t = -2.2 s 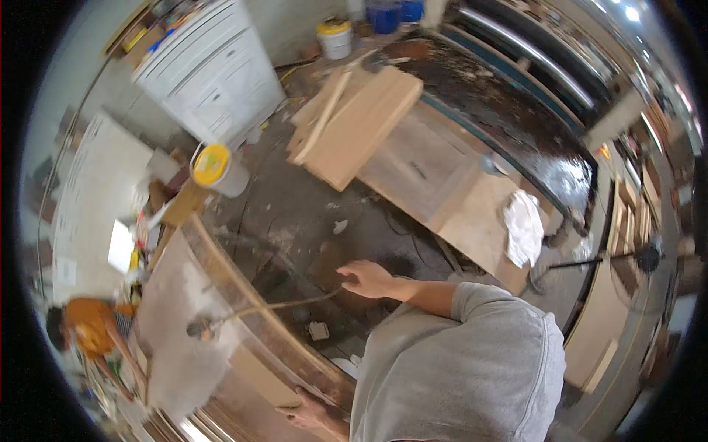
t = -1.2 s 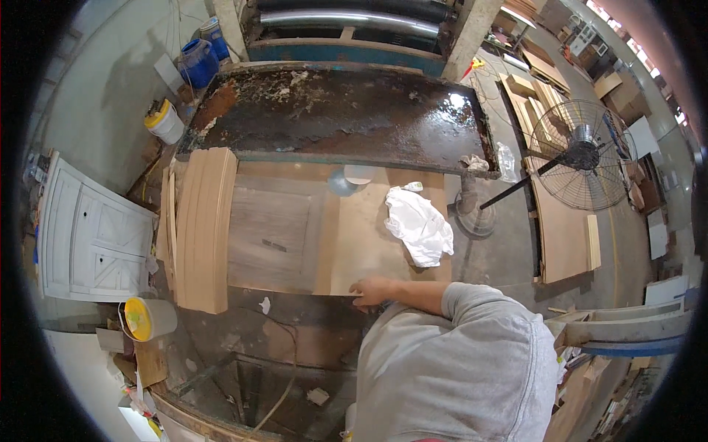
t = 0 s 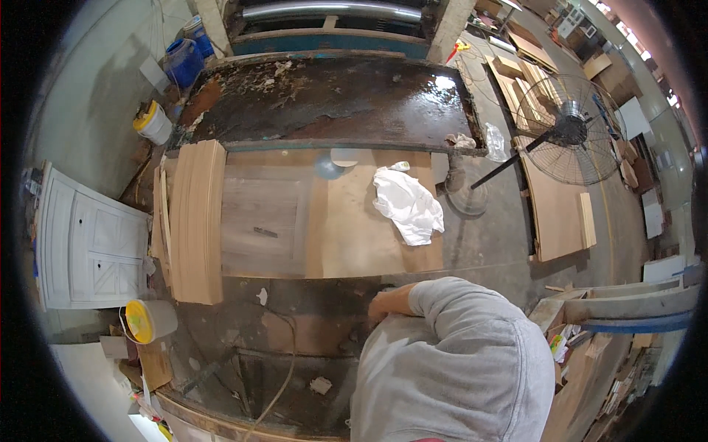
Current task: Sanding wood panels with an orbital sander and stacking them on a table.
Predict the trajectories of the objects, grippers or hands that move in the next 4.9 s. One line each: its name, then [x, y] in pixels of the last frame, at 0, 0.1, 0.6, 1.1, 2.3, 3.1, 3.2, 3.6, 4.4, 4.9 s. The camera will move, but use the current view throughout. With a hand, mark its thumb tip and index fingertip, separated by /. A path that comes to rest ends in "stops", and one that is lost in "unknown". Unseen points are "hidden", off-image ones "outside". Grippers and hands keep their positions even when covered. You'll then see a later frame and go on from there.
right hand: [385, 320]/[382, 316] [389, 321]/[386, 319] [378, 332]/[373, 330] [373, 337]/[369, 334] [359, 284]/[363, 282] [337, 302]/[338, 298] [331, 313]/[333, 308] [309, 360]/[310, 354] [282, 363]/[282, 359] [267, 399]/[267, 397]

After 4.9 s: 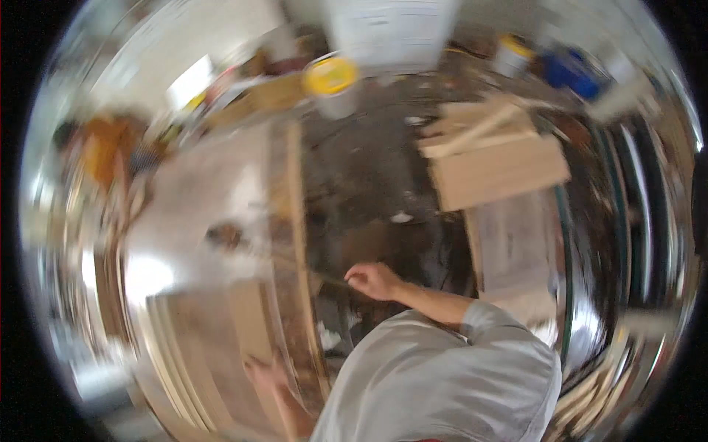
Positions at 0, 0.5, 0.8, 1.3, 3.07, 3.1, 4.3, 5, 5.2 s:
orange and black orbital sander: [226, 235] [226, 235] [226, 235] [226, 235] [242, 293] [243, 305] [255, 275] [244, 290] [252, 343]
small bundle of long wood panels: [258, 348] [256, 388] [261, 384] [257, 384] [259, 385] [258, 386] [254, 383] [258, 389] [261, 386]
left hand: [278, 352]/[242, 354] [286, 344]/[248, 346] [289, 342]/[250, 343] [293, 356]/[255, 358] stops
right hand: [350, 281]/[349, 278] [283, 330]/[255, 323] [289, 316]/[245, 316] [270, 310]/[235, 302] [237, 307]/[228, 291] [239, 314]/[228, 299] [254, 282]/[243, 265] [240, 294]/[230, 277] [251, 339]/[239, 325]

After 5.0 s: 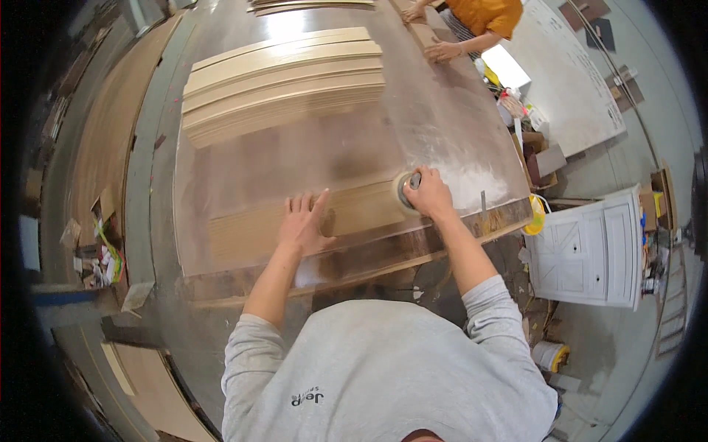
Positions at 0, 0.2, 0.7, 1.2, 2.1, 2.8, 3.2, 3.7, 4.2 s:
orange and black orbital sander: [410, 188] [352, 198] [355, 190] [396, 193] [397, 191] [461, 162] [461, 162] [460, 156] [447, 153]
small bundle of long wood panels: [315, 219] [321, 220] [322, 220] [319, 217] [321, 217] [306, 207] [316, 208] [321, 219] [318, 220]
left hand: [333, 237]/[322, 189] [333, 238]/[322, 188] [340, 237]/[325, 185] [342, 234]/[328, 183] [335, 235]/[323, 185] [331, 209]/[327, 177] [296, 225]/[287, 196] [277, 252]/[264, 203] [276, 254]/[260, 205]
right hand: [404, 183]/[416, 169] [356, 195]/[365, 177] [353, 186]/[364, 169] [388, 193]/[401, 177] [397, 190]/[407, 174] [394, 206]/[379, 171] [401, 215]/[386, 180] [457, 160]/[476, 144] [444, 152]/[451, 141]

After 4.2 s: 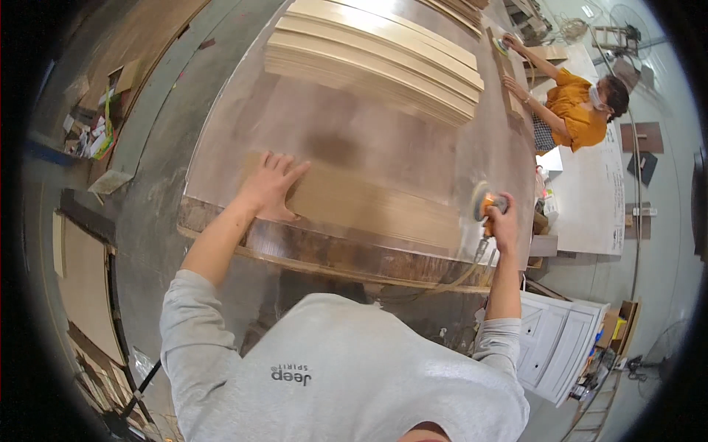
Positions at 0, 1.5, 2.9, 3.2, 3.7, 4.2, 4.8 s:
orange and black orbital sander: [489, 204] [324, 183] [346, 189] [329, 178] [355, 175] [344, 185] [477, 232]
small bundle of long wood panels: [354, 206] [348, 206] [340, 202] [344, 202] [344, 201] [355, 206] [360, 199]
right hand: [486, 203]/[494, 195] [332, 185]/[346, 168] [353, 186]/[369, 171] [334, 175]/[351, 160] [356, 173]/[376, 160] [344, 186]/[362, 170] [479, 222]/[492, 219]

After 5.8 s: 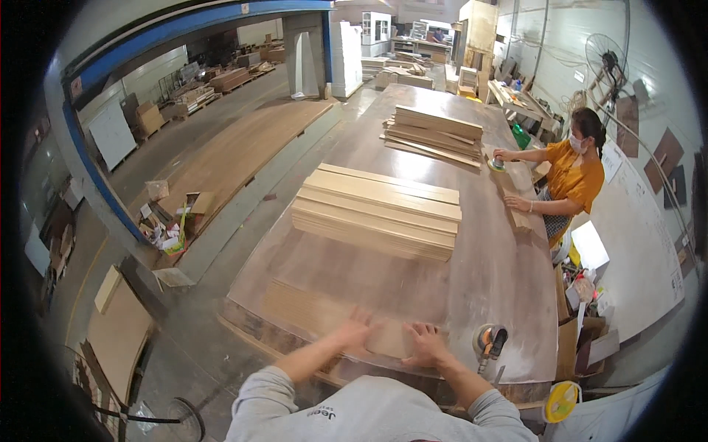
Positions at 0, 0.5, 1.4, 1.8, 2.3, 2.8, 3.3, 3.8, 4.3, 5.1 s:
orange and black orbital sander: [490, 340] [493, 341] [343, 287] [297, 320] [311, 318] [260, 309] [278, 305] [298, 297] [285, 298] [271, 280]
small bundle of long wood panels: [348, 324] [359, 329] [357, 320] [361, 326] [365, 323] [355, 331] [353, 330] [365, 329] [352, 331] [365, 333]
left hand: [371, 355]/[385, 318] [407, 361]/[412, 324] [420, 357]/[426, 321] [425, 355]/[429, 324] [432, 339]/[430, 326] [426, 327]/[425, 326] [414, 326]/[416, 320] [427, 335]/[429, 329] [415, 324]/[420, 314] [437, 336]/[437, 326]
right hand: [401, 362]/[406, 323] [473, 342]/[492, 325] [366, 287]/[367, 271] [316, 322]/[314, 308] [330, 322]/[328, 309] [281, 315]/[281, 303] [298, 310]/[298, 298] [315, 301]/[316, 288] [305, 305]/[306, 293] [289, 287]/[291, 274]

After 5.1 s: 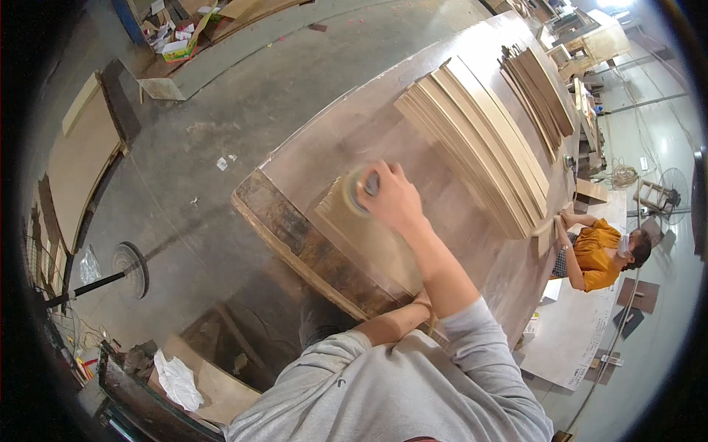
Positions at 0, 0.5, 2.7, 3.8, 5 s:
orange and black orbital sander: [364, 188] [411, 245] [403, 227] [499, 282] [479, 330]
small bundle of long wood panels: [379, 243] [378, 241] [373, 239] [388, 251] [437, 262]
left hand: [448, 287]/[450, 276] [446, 307]/[453, 294] [450, 298]/[454, 286] [427, 307]/[448, 280] [450, 303]/[490, 270]
right hand: [364, 189]/[373, 173] [406, 250]/[415, 236] [400, 231]/[408, 215] [503, 280]/[514, 277] [459, 319]/[478, 318]

